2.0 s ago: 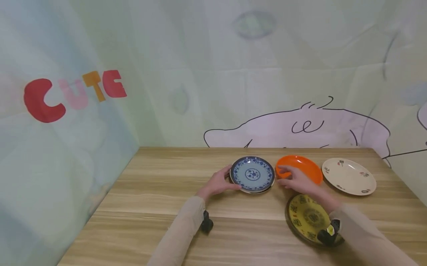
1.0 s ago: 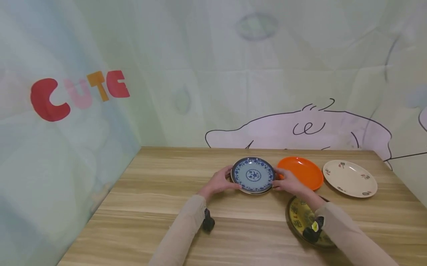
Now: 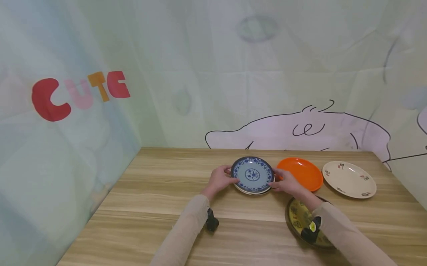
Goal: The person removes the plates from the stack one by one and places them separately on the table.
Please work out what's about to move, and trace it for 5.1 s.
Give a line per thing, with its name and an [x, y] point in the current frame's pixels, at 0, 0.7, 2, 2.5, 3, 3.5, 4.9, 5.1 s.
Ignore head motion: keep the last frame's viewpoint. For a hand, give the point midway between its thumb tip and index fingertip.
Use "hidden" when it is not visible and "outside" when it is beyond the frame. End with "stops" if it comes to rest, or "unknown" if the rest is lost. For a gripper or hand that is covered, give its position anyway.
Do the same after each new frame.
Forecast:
blue patterned plate: [252, 174] [250, 175] [245, 176] [235, 171] [222, 167] [209, 168] [208, 176] [208, 176]
left hand: [227, 172] [224, 172] [219, 170] [210, 166] [197, 165] [183, 167] [182, 175] [182, 175]

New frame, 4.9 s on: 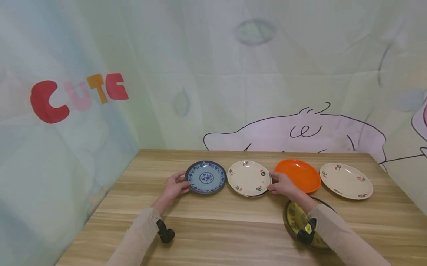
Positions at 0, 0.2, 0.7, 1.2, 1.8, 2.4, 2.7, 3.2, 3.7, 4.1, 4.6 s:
left hand: [180, 177] [181, 177] [181, 179] [179, 180] [179, 175] [202, 173] [210, 171] [218, 173] [221, 174] stops

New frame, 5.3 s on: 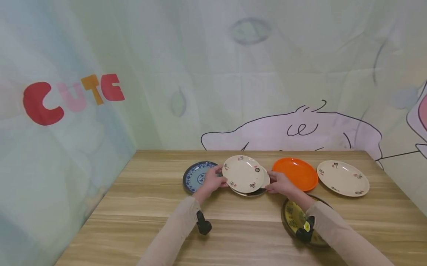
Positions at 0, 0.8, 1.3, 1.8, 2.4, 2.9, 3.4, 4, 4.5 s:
small cream floral plate: [243, 174] [223, 165] [205, 164] [188, 165] [173, 166] [166, 169] [162, 173] stops
left hand: [217, 171] [198, 165] [179, 167] [162, 170] [149, 173] [142, 177] [138, 181] stops

